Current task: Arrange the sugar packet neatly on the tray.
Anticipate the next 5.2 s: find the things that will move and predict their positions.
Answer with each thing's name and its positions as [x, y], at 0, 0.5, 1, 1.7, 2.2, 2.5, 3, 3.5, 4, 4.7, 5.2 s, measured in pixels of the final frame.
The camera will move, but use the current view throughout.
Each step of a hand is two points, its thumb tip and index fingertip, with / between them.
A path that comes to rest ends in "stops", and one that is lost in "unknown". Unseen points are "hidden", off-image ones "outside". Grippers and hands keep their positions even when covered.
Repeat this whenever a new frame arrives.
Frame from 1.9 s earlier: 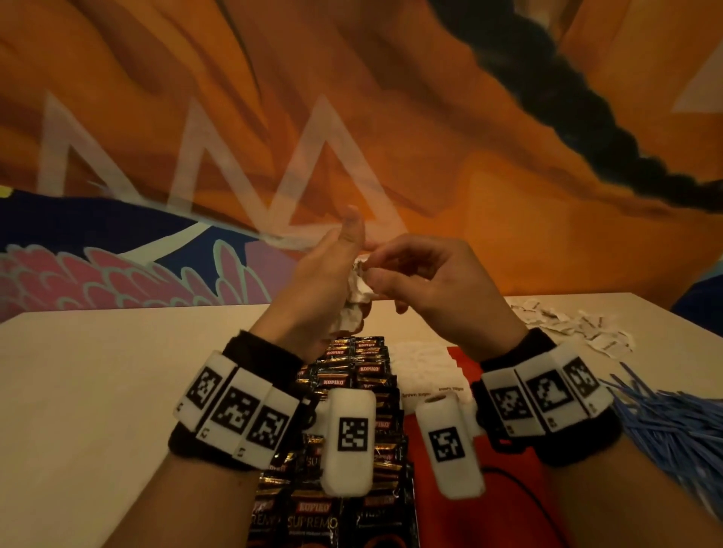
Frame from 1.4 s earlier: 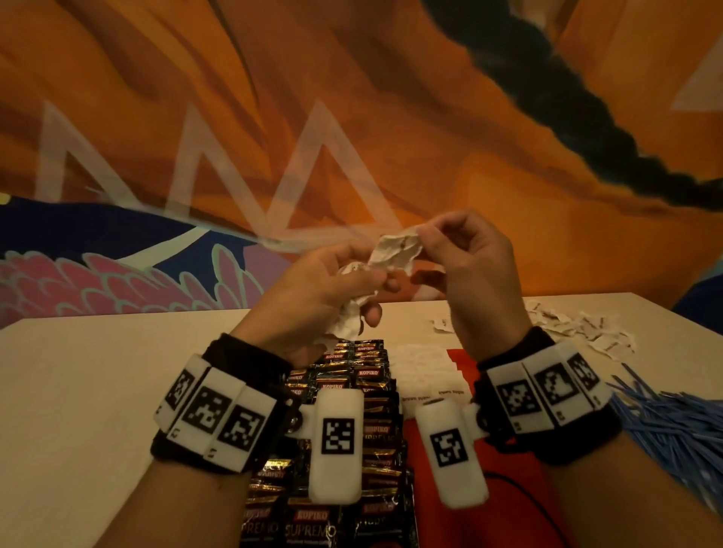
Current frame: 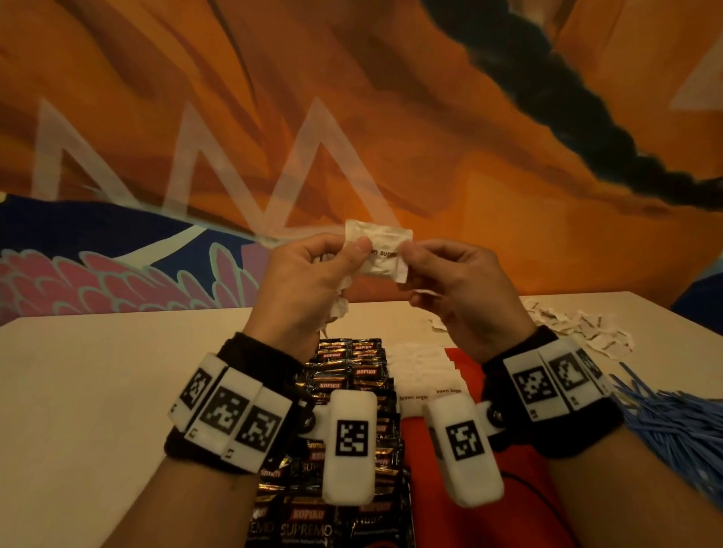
bunch of white sugar packets: [338, 305] [339, 304] [318, 286] [322, 289] [341, 295] [350, 303] [362, 316] [354, 302] [350, 299] [340, 294] [344, 297]
white sugar packet: [378, 250] [383, 265] [446, 390] [452, 406] [451, 397] stops
white sugar packet: hidden hidden hidden hidden hidden [361, 262] [389, 255] [393, 267] [400, 313] [418, 411] [417, 412]
left hand: [367, 241]/[371, 251] [362, 233]/[374, 255] [335, 207]/[348, 239] [341, 211]/[351, 242] [348, 255]/[369, 248] [366, 271]/[358, 230] [389, 270]/[385, 249] [379, 239]/[382, 235] [365, 232]/[377, 253] [359, 225]/[364, 239] [354, 228]/[364, 242]
right hand: [405, 247]/[399, 253] [386, 268]/[387, 268] [448, 387]/[468, 396] [442, 400]/[438, 385] [388, 337]/[394, 323] [383, 269]/[378, 250] [396, 262]/[403, 254] [407, 255]/[408, 257] [411, 320]/[421, 328] [417, 412]/[435, 397] [423, 421]/[411, 398]

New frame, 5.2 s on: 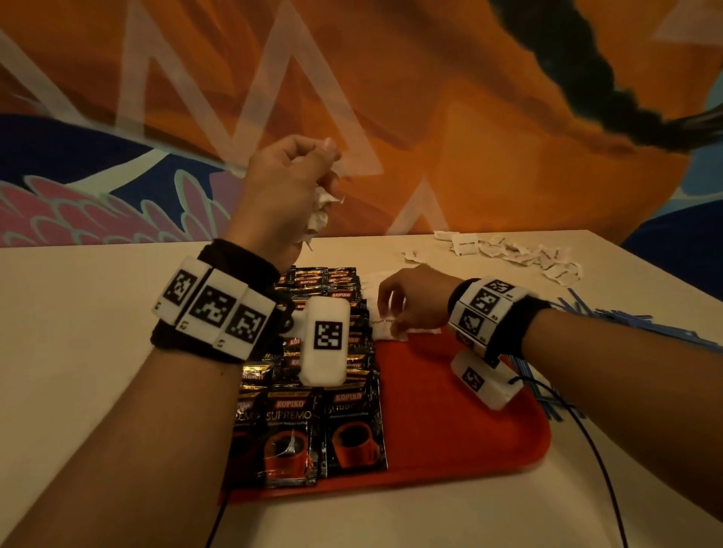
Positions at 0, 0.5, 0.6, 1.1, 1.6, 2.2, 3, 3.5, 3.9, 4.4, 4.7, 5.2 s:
bunch of white sugar packets: [320, 214] [339, 238] [333, 249] [331, 271] [319, 285] [308, 292] [302, 297] [304, 296] [300, 295] hidden hidden hidden
white sugar packet: hidden [347, 220] [346, 225] [351, 210] [364, 220] [330, 241] [427, 324] [425, 332] [419, 331] stops
white sugar packet: hidden hidden hidden hidden hidden hidden hidden hidden hidden [307, 292] [329, 268] [326, 246]
left hand: [329, 141]/[339, 157] [312, 146]/[349, 182] [299, 149]/[338, 183] [329, 196]/[343, 215] [336, 215]/[336, 222] [301, 223]/[310, 232] [297, 223]/[315, 246] [300, 225]/[315, 246] [278, 223]/[312, 249] [252, 209]/[296, 224] [309, 224]/[323, 247] [321, 241]/[313, 235]
right hand: [392, 335]/[382, 316] [342, 207]/[348, 210] [331, 233]/[340, 220] [346, 206]/[352, 193] [347, 230]/[347, 199] [329, 235]/[329, 237] [422, 316]/[429, 314] [417, 321]/[430, 302] [394, 311]/[394, 302] [307, 299]/[308, 291] [325, 264]/[326, 259] [339, 238]/[345, 232]

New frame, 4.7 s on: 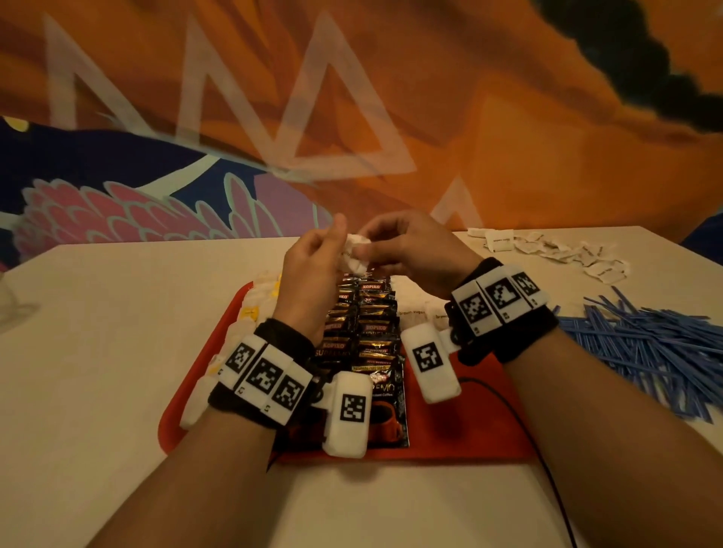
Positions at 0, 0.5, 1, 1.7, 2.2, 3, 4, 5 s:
white sugar packet: [356, 253] [353, 235] [354, 234] [367, 251] [428, 317] [419, 326] stops
left hand: [340, 216]/[353, 238] [351, 232]/[344, 227] [348, 228]/[345, 227] [332, 218]/[336, 224] [319, 217]/[325, 225] [301, 213]/[326, 230] [356, 248]/[353, 232] [332, 226]/[337, 229]
right hand: [354, 254]/[356, 249] [368, 230]/[374, 224] [365, 225]/[366, 225] [377, 259]/[385, 254] [439, 321]/[452, 319] [415, 328]/[406, 315] [370, 236]/[370, 237] [354, 252]/[359, 252]

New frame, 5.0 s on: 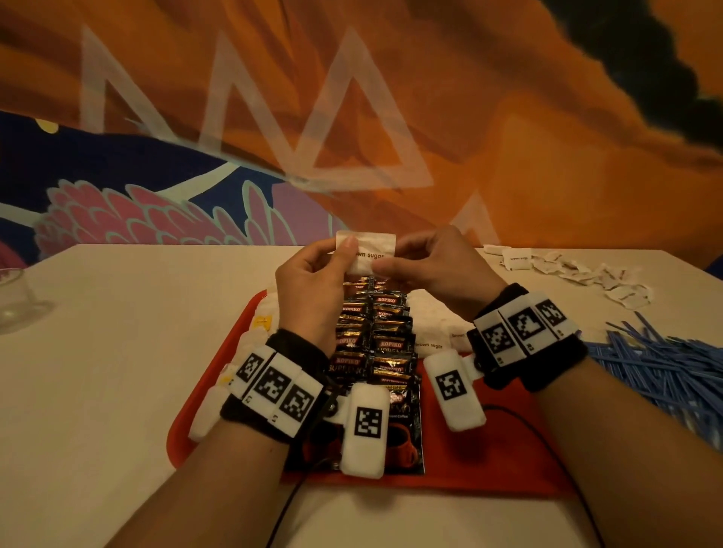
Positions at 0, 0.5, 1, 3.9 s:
white sugar packet: [366, 253] [455, 337] [468, 357] [469, 335]
right hand: [373, 267]/[378, 268] [463, 336]/[475, 342] [475, 352]/[489, 349] unknown

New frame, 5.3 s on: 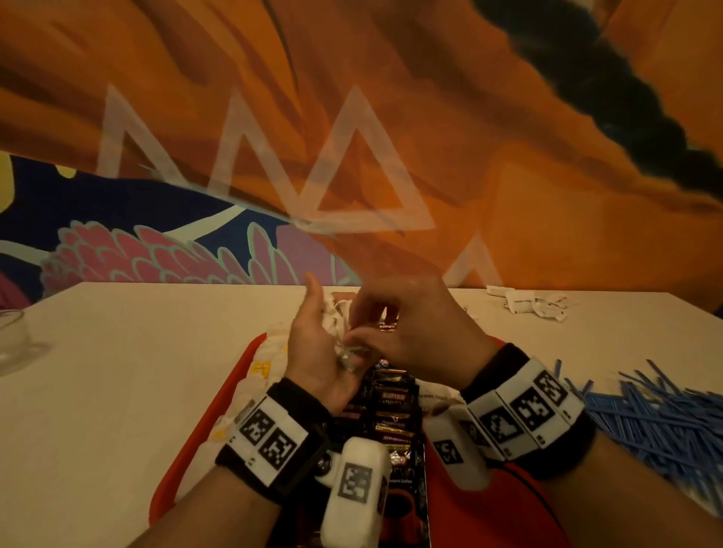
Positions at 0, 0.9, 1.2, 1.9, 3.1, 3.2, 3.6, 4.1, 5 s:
bunch of white sugar packets: [340, 329] [373, 349] [356, 327] [350, 320] [345, 319] [344, 320] [339, 320] [340, 323] [352, 329]
white sugar packet: hidden [404, 274] [401, 303] [397, 298] [392, 304] [388, 303] [440, 348] [440, 411] [436, 413]
left hand: [306, 271]/[366, 296] [412, 348]/[409, 339] [384, 300]/[389, 304] [378, 299]/[378, 300] [387, 300]/[378, 298] [382, 298]/[373, 295] [363, 287]/[365, 295] [361, 288]/[362, 297] [363, 284]/[375, 305]
right hand: [344, 339]/[354, 330] [406, 255]/[406, 259] [386, 297]/[401, 285] [401, 300]/[402, 287] [403, 294]/[401, 296] [402, 293]/[401, 295] [442, 355]/[453, 360] [451, 410]/[461, 410] [417, 342]/[419, 326]

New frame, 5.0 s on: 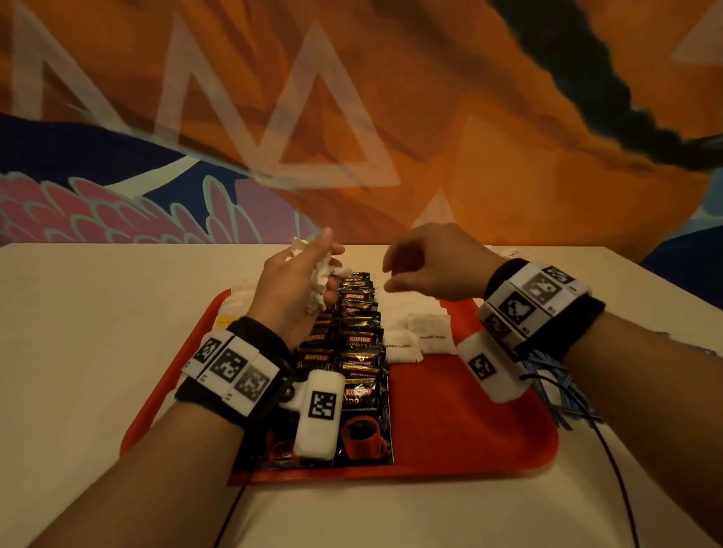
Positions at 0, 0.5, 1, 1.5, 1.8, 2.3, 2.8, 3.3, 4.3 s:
bunch of white sugar packets: [317, 275] [337, 278] [327, 278] [325, 276] [325, 279] [314, 274] [319, 278] [320, 282] [316, 272]
white sugar packet: hidden [345, 256] [352, 237] [349, 230] [351, 231] [351, 240] [426, 320] [437, 349] hidden
left hand: [328, 230]/[341, 251] [328, 216]/[360, 250] [348, 232]/[352, 240] [348, 234]/[341, 241] [349, 236]/[349, 236] [322, 218]/[330, 234] [330, 226]/[332, 236] [332, 228]/[334, 238] [302, 210]/[322, 233]
right hand: [381, 286]/[383, 271] [342, 255]/[340, 253] [365, 239]/[362, 242] [379, 202]/[377, 211] [363, 217]/[357, 213] [353, 248]/[352, 240] [429, 319]/[438, 316] [436, 343]/[450, 332] [342, 232]/[352, 234]

